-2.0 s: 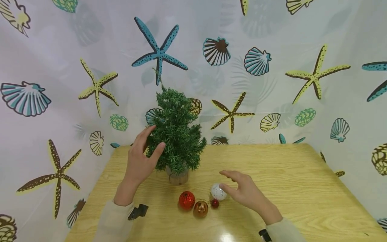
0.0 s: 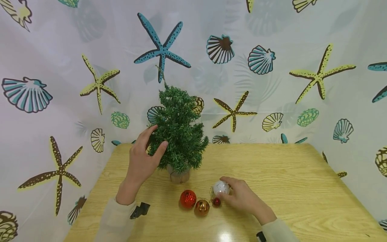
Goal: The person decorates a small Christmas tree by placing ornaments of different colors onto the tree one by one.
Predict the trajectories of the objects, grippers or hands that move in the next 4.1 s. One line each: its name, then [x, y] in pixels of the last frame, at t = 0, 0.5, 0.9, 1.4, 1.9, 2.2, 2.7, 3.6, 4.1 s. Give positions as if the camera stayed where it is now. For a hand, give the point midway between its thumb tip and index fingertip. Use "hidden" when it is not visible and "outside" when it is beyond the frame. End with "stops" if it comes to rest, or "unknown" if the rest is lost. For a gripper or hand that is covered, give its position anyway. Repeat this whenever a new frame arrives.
white ball ornament: [221, 189] [221, 182] [220, 178] [219, 172] [215, 165] [215, 160] [213, 156] stops
left hand: [165, 134] [165, 134] [165, 134] [166, 134] [166, 134] [166, 134] [165, 134] [198, 153] [199, 151]
right hand: [219, 183] [219, 178] [218, 174] [218, 169] [215, 161] [214, 157] stops

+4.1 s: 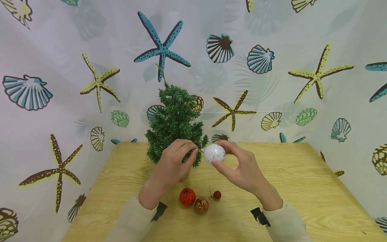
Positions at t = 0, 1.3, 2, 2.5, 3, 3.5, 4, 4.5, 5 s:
white ball ornament: [214, 154] [204, 164] [200, 165] [195, 155] [192, 147] [192, 145] [191, 147] stops
left hand: [198, 150] [206, 149] [200, 148] [192, 139] [189, 130] [188, 128] [188, 130] stops
right hand: [215, 153] [208, 151] [202, 149] [198, 138] [196, 129] [194, 128] [194, 130] stops

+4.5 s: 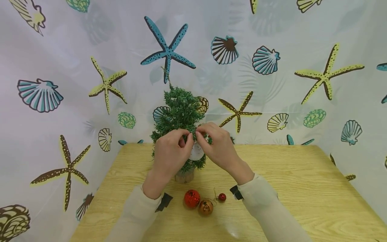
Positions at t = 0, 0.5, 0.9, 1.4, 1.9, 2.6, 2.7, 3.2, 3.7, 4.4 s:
left hand: [192, 135] [191, 135] [183, 128] [181, 129] [181, 132] [179, 134] stops
right hand: [197, 133] [196, 134] [200, 134] [206, 138] [210, 144] [216, 162] [218, 165] [220, 181] [220, 189] [221, 193]

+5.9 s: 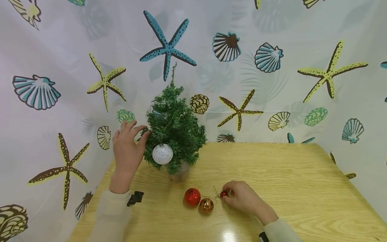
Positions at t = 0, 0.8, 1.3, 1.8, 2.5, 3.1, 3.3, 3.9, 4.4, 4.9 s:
small dark red ball ornament: [224, 194] [221, 181] [223, 169] [222, 163] [219, 159] [219, 157] [219, 157] [217, 161] [211, 166] [207, 162]
left hand: [151, 130] [152, 130] [152, 128] [168, 134] [187, 144] [211, 157] [210, 156] [208, 147] [211, 148] [207, 145]
right hand: [223, 191] [220, 180] [222, 168] [221, 163] [219, 159] [218, 156] [219, 157] [218, 161] [214, 158] [208, 148]

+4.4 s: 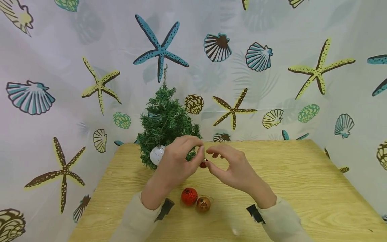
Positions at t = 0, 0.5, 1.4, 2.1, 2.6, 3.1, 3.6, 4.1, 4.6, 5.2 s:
small dark red ball ornament: [203, 163] [200, 160] [188, 131] [185, 124] [186, 126] [183, 128] stops
left hand: [204, 147] [200, 143] [180, 113] [177, 110] [178, 115] [179, 113] [180, 114] [176, 117] [172, 118] [173, 119]
right hand: [207, 156] [201, 146] [188, 115] [184, 106] [184, 109] [183, 113] [184, 114] [191, 119] [196, 136] [201, 155]

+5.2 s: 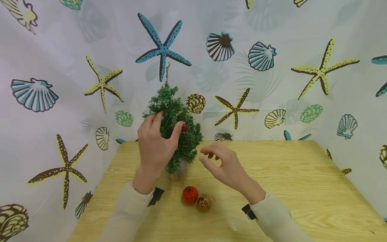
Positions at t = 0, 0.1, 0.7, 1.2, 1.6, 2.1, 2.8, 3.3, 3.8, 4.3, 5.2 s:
small green Christmas tree: [171, 131] [171, 131] [171, 131] [171, 131] [171, 131] [171, 131] [171, 131] [171, 130] [171, 131] [167, 134] [160, 136]
gold ball ornament: [204, 203] [204, 203] [204, 203] [204, 203] [203, 202] [204, 203] [203, 202] [204, 198] [205, 192] [206, 186] [203, 175]
left hand: [175, 118] [175, 118] [175, 118] [174, 118] [174, 118] [174, 118] [172, 119] [172, 119] [165, 120] [146, 121] [132, 121]
right hand: [202, 155] [202, 156] [201, 176] [200, 187] [200, 197] [203, 200] [203, 199] [203, 196] [205, 188] [206, 183] [204, 173]

